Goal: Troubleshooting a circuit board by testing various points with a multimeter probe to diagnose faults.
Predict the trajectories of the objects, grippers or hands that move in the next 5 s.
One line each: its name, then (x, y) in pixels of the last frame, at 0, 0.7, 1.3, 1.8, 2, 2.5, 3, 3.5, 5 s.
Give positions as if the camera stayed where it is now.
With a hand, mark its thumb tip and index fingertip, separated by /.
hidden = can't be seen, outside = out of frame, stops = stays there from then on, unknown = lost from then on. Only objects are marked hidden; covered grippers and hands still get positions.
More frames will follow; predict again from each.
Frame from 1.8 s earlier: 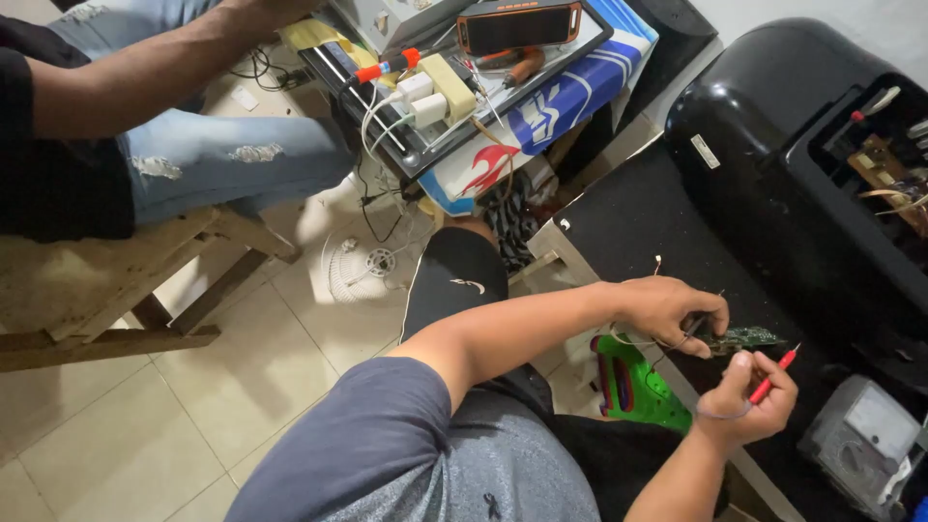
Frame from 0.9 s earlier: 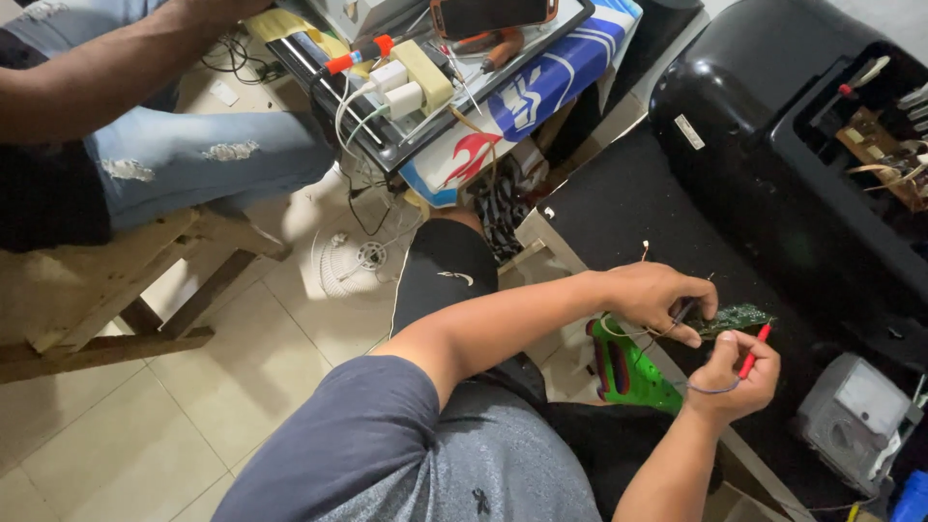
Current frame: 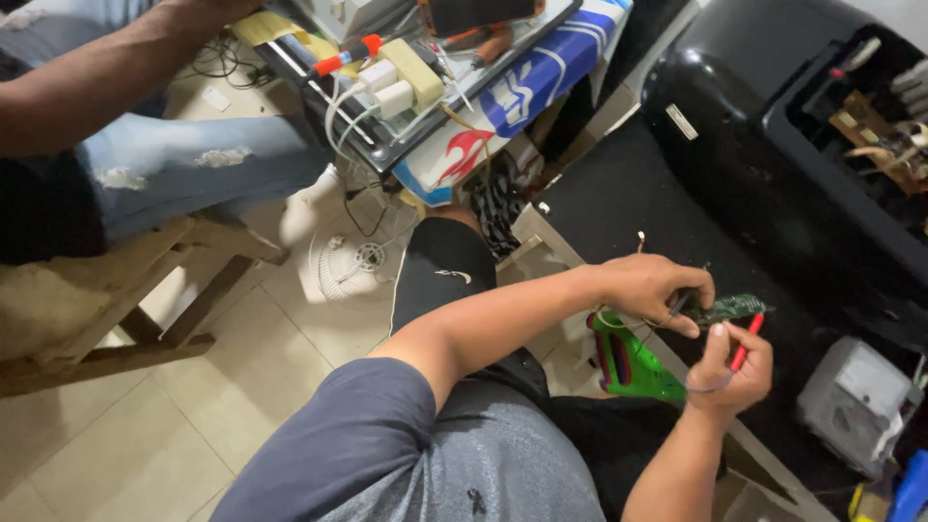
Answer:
green and brown circuit board with wires: (722, 309) (736, 317) (737, 317) (724, 303) (725, 314) (717, 317) (714, 315) (715, 316) (748, 318)
red multimeter probe: (747, 342) (748, 347) (749, 348) (776, 363) (794, 361) (779, 357) (772, 360) (778, 359) (794, 370)
black multimeter probe: (680, 300) (677, 304) (678, 304) (674, 280) (675, 275) (673, 283) (667, 283) (670, 279) (667, 272)
left hand: (694, 336)/(704, 305) (690, 340)/(704, 309) (694, 338)/(698, 309) (685, 292)/(704, 288) (701, 285)/(703, 283) (692, 295)/(701, 292) (688, 295)/(697, 291) (679, 289)/(706, 279) (691, 300)/(706, 282)
right hand: (722, 327)/(727, 329) (718, 327)/(723, 328) (720, 335)/(723, 332) (767, 359)/(776, 338) (761, 350)/(796, 341) (747, 342)/(768, 338) (742, 342)/(764, 342) (745, 342)/(766, 341) (772, 354)/(789, 357)

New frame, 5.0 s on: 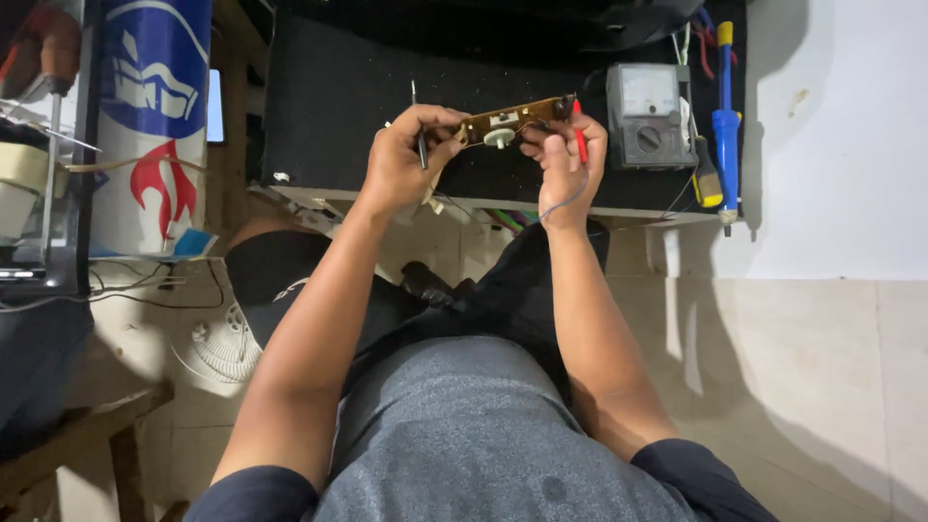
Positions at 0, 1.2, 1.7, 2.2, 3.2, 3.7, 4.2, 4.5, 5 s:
green and brown circuit board with wires: (515, 119) (556, 116) (550, 108) (498, 118) (488, 137) (480, 130) (489, 140) stops
red multimeter probe: (580, 132) (609, 143) (588, 136) (567, 128) (557, 127) (568, 121) (554, 133) (569, 119) (575, 124)
black multimeter probe: (420, 138) (389, 119) (390, 124) (391, 128) (402, 151) (402, 144) (414, 153) (418, 152) (419, 144)
left hand: (461, 144)/(456, 119) (436, 120)/(415, 84) (394, 104)/(403, 93) (433, 119)/(414, 95) (413, 130)/(435, 119) (417, 124)/(415, 87) (430, 141)/(446, 129) (440, 140)/(453, 106) (442, 129)/(445, 98)
right hand: (556, 133)/(571, 123) (589, 146)/(612, 122) (603, 137)/(594, 124) (517, 157)/(553, 113) (498, 157)/(541, 108) (542, 127)/(555, 98) (528, 136)/(540, 110) (539, 127)/(555, 101) (537, 127)/(555, 103)

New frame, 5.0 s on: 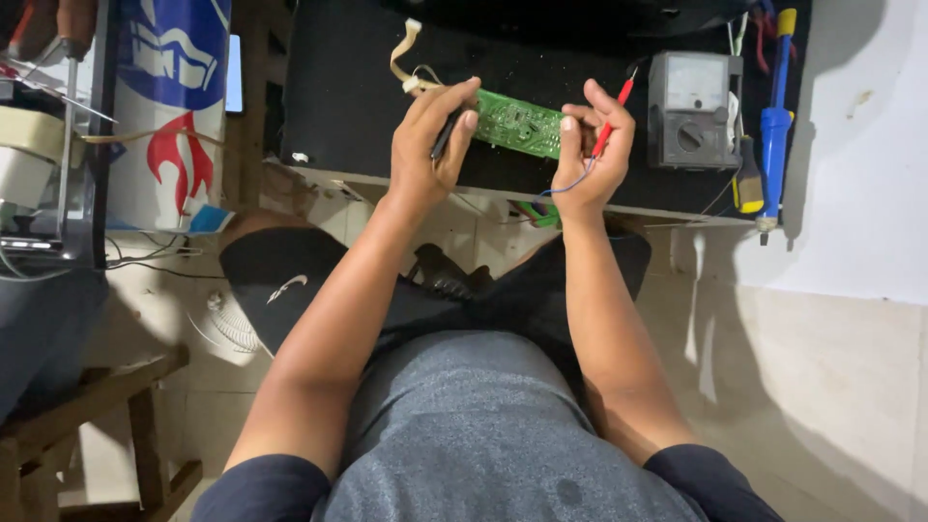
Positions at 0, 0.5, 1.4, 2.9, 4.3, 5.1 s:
red multimeter probe: (613, 117) (608, 111) (576, 129) (556, 149) stops
black multimeter probe: (445, 132) (457, 131) stops
left hand: (470, 117)/(476, 84) (473, 117)/(481, 84) (474, 120)/(483, 84) (493, 129)/(491, 116) stops
right hand: (571, 119)/(593, 94) (566, 120)/(588, 92) (572, 131)/(567, 108) (543, 138)/(541, 133) (536, 138)/(531, 133) (537, 138)/(532, 134)

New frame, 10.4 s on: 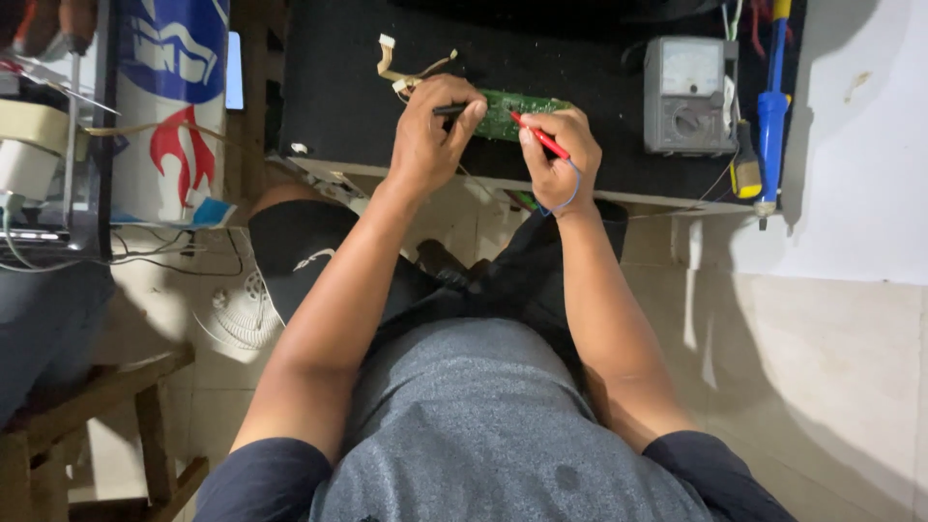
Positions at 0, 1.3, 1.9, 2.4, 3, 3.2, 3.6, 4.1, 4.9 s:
red multimeter probe: (539, 135) (543, 137) (543, 135) (544, 136) (537, 138) (535, 141) (534, 137) (538, 139) (563, 137)
right hand: (529, 127)/(523, 122) (531, 126)/(526, 123) (530, 125)/(526, 121) (531, 127)/(525, 121) (522, 130)/(519, 127) (520, 131)/(519, 126) (521, 128)/(516, 124) (524, 130)/(519, 127) (551, 128)/(551, 121)

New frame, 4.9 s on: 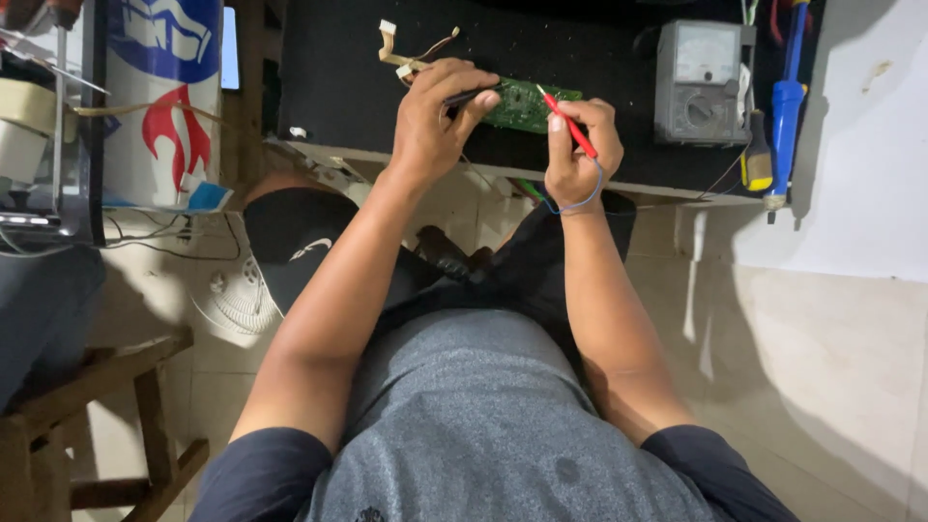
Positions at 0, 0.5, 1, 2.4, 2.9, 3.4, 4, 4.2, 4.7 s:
green and brown circuit board with wires: (523, 106) (516, 88) stops

